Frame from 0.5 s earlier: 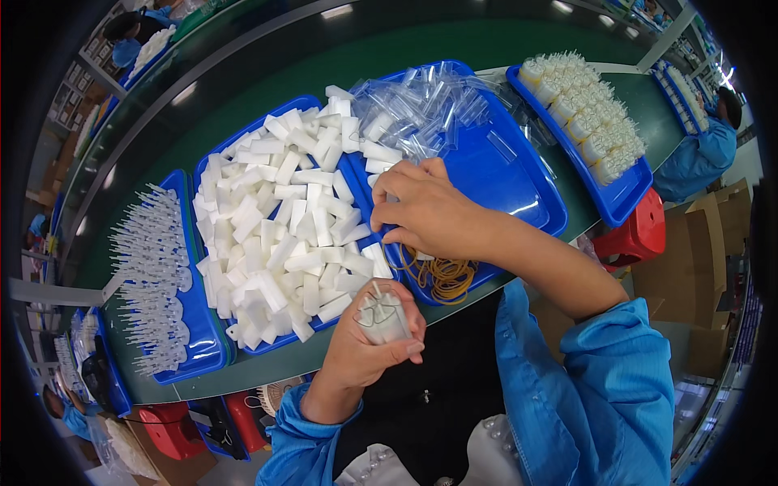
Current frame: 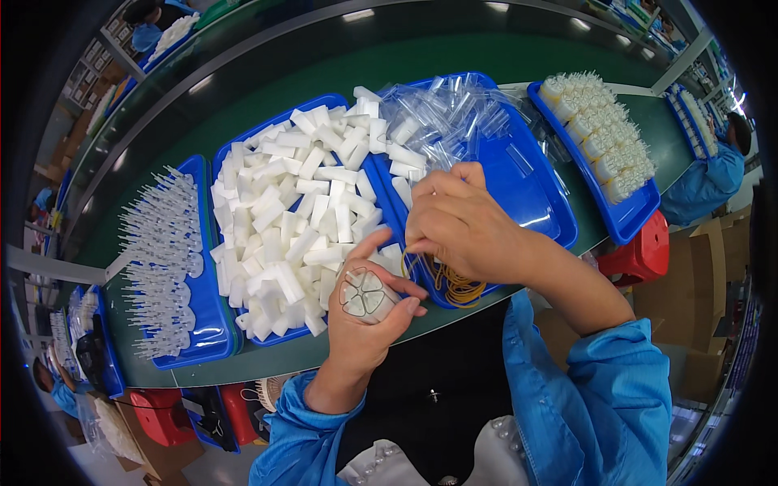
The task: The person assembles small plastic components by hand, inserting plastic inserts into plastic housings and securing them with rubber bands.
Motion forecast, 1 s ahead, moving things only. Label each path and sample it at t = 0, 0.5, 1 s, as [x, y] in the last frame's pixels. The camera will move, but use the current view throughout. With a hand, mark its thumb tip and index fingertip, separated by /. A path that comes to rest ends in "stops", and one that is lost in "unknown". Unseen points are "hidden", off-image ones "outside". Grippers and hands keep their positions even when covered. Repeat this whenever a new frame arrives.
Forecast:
bundle of clear plastic housings with white inserts: [367, 296] [420, 314] [398, 310]
yellow rubber band: [406, 262] [428, 253] [452, 313]
left hand: [410, 296]/[384, 270] [452, 327]/[397, 232] [445, 316]/[339, 221]
right hand: [414, 248]/[419, 241] [515, 198]/[439, 236] [514, 279]/[472, 248]

